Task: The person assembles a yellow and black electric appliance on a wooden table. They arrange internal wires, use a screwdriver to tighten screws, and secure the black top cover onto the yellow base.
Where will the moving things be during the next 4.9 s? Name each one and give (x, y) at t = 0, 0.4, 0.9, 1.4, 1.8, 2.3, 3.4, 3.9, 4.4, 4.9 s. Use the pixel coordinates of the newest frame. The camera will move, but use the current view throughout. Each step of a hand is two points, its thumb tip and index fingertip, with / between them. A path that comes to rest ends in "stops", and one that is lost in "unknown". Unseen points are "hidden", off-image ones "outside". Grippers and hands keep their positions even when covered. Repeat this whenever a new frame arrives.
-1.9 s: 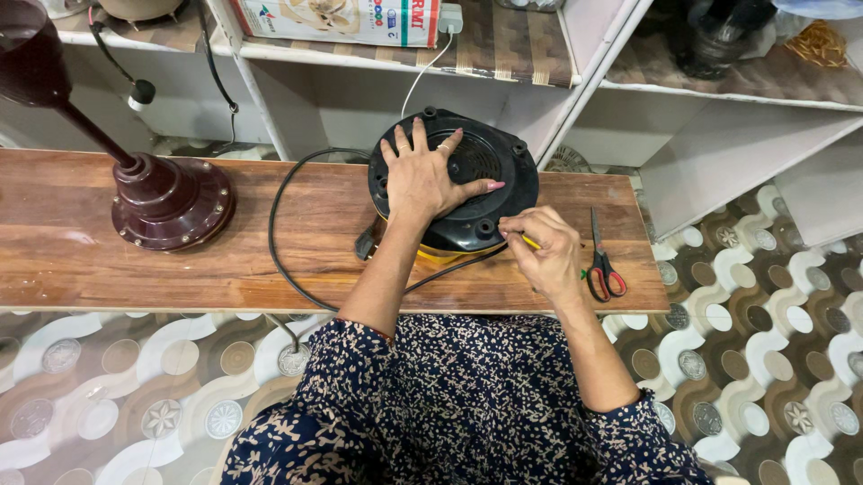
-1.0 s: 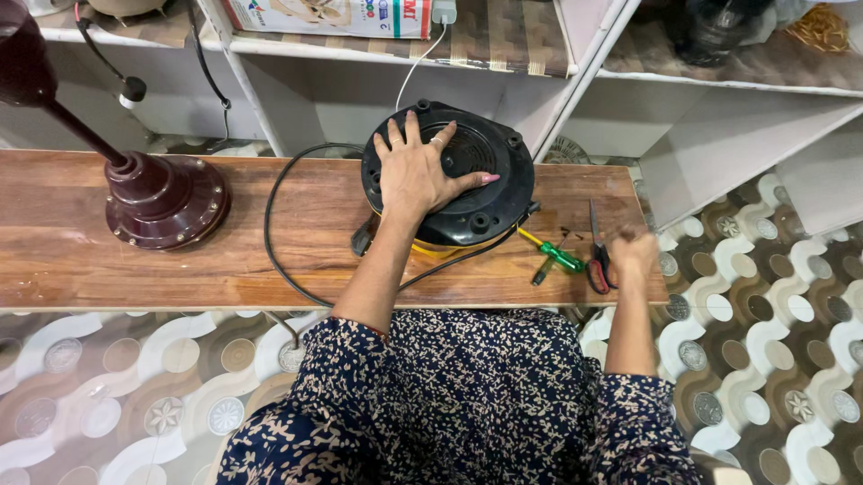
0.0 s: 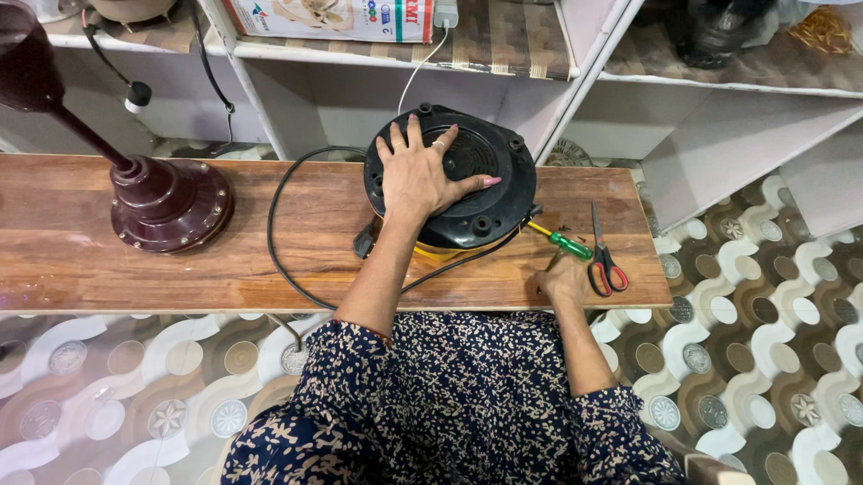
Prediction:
black-handled screwdriver: (550, 265) (570, 259) (572, 179) (537, 186) (534, 188) (533, 195) (517, 190) (530, 186) (544, 178) (554, 187)
left hand: (494, 186)/(452, 125) (493, 186)/(453, 126) (493, 188)/(454, 126) (493, 189)/(452, 126) (493, 189)/(452, 126) (493, 190)/(452, 127) (491, 189)/(453, 127) (498, 234)/(477, 179) (495, 253)/(501, 190) (490, 250)/(486, 190)
right hand: (534, 271)/(563, 248) (558, 258)/(570, 260) (573, 188)/(577, 158) (541, 190)/(542, 160) (537, 190)/(539, 166) (541, 197)/(537, 178) (495, 182)/(527, 175) (514, 179)/(529, 153) (533, 170)/(543, 144) (549, 180)/(557, 165)

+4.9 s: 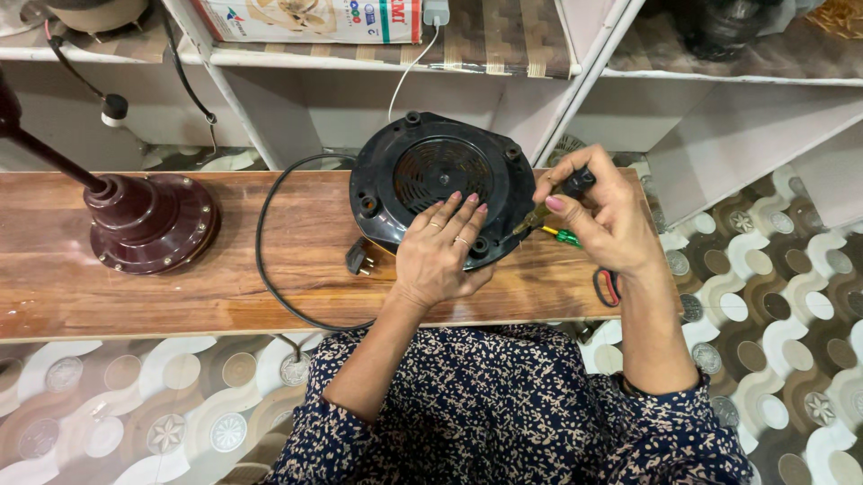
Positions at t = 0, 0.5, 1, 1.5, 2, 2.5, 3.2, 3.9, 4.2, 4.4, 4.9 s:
black-handled screwdriver: (554, 202) (543, 204) (531, 208) (518, 214) (523, 218) (524, 208) (513, 219) (513, 221) (515, 211) (511, 218) (511, 223)
right hand: (548, 196)/(557, 179) (536, 201)/(545, 185) (524, 213)/(526, 198) (518, 220)/(510, 210) (512, 221)/(521, 207) (509, 211)/(521, 196) (520, 204)/(477, 205) (518, 182)/(498, 192) (530, 160)/(511, 160) (524, 162)/(492, 173) (510, 224)/(516, 200)

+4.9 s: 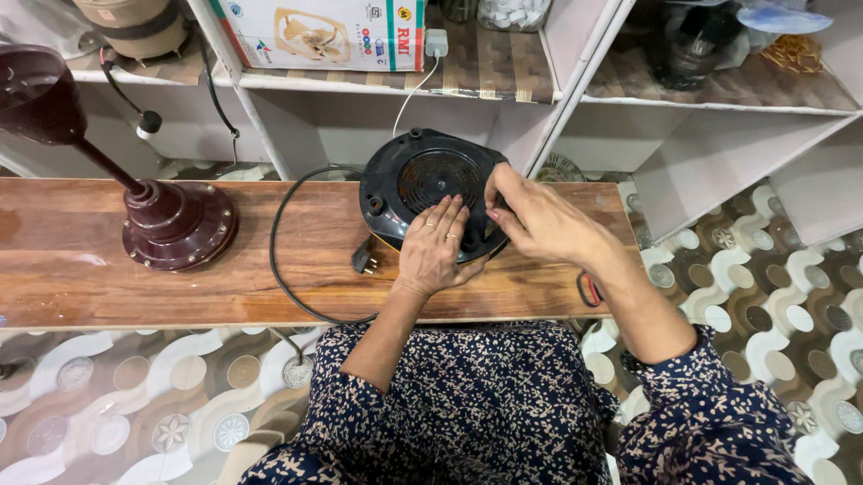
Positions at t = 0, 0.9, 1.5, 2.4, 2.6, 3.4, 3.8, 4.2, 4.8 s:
right hand: (496, 214)/(500, 193) (496, 208)/(494, 190) (500, 225)/(499, 201) (500, 219)/(505, 198) (496, 206)/(517, 191) (489, 196)/(513, 188) (482, 207)/(494, 196) (493, 208)/(501, 183) (489, 215)/(490, 186)

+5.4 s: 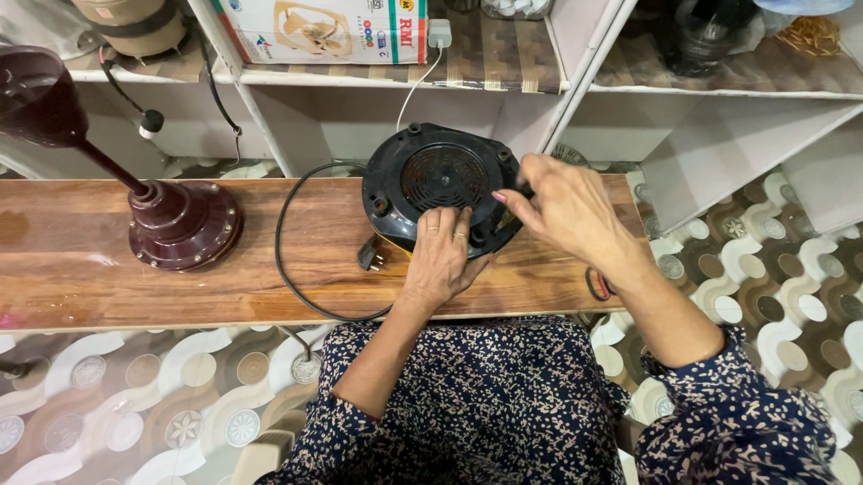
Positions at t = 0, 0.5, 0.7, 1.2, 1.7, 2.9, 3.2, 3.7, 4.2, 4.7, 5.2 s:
black-handled screwdriver: (514, 202) (508, 200) (515, 193) (511, 204) (513, 202) (522, 197) (567, 173) (562, 167) (565, 172) (562, 170) (533, 172)
left hand: (492, 258)/(464, 206) (489, 259)/(467, 208) (491, 257)/(466, 208) (489, 258)/(467, 208) (489, 259)/(467, 208) (492, 257)/(469, 206) (492, 257)/(469, 203) (485, 255)/(470, 200) (486, 263)/(474, 208) (476, 236)/(441, 189) (419, 200)/(381, 182)
right hand: (501, 199)/(530, 184) (485, 197)/(517, 186) (494, 189)/(523, 173) (492, 211)/(516, 183) (497, 200)/(526, 190) (501, 188)/(531, 183) (550, 159)/(567, 156) (555, 154)/(562, 156) (554, 157)/(557, 165) (542, 160)/(554, 154) (507, 159)/(522, 157)

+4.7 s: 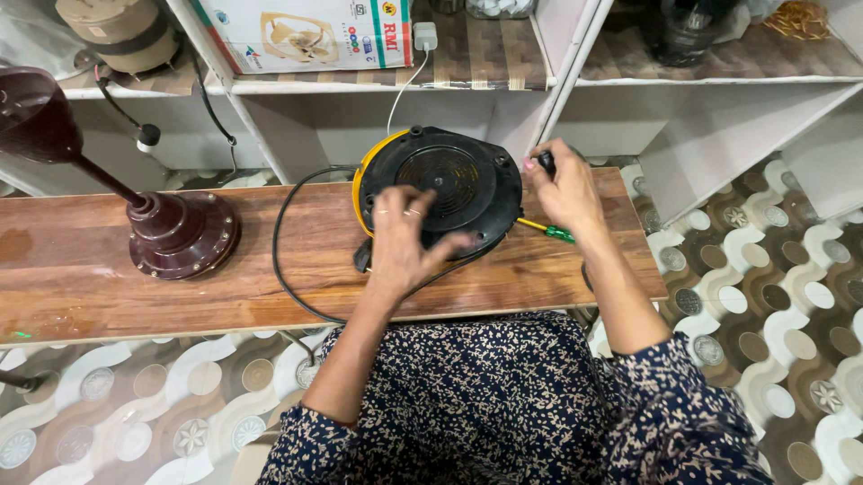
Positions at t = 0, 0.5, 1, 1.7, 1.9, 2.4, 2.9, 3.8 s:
black-handled screwdriver: (547, 168) (520, 172) (516, 165) stops
left hand: (464, 238)/(428, 193) (408, 205)/(371, 188) (380, 194)/(358, 198) (379, 191)/(359, 200) (381, 197)/(361, 206) stops
right hand: (528, 160)/(539, 153) (493, 161)/(509, 158) (494, 152)/(517, 157) (493, 153)/(516, 158) (491, 154)/(513, 158) stops

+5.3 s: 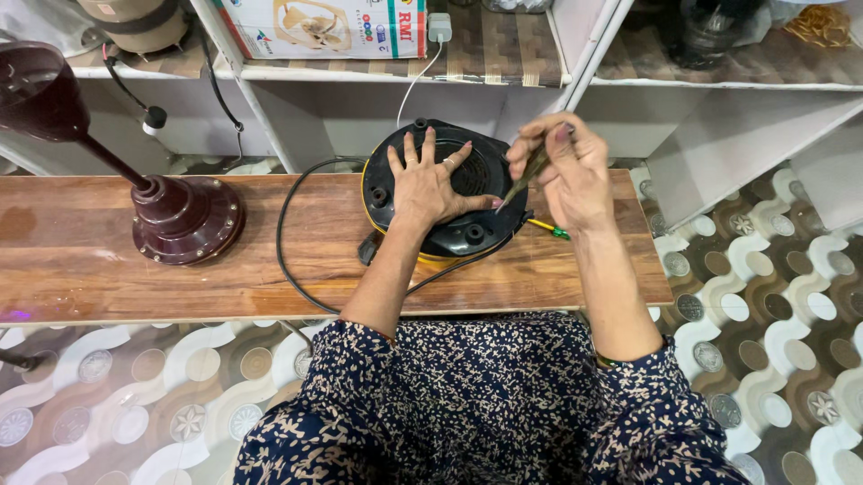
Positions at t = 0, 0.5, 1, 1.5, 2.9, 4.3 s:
black-handled screwdriver: (531, 170) (515, 192) (507, 196) stops
right hand: (559, 130)/(531, 134) (524, 162)/(501, 170) (511, 169)/(489, 175) (511, 172)/(489, 178) (497, 192)/(491, 167) (492, 203)/(507, 178)

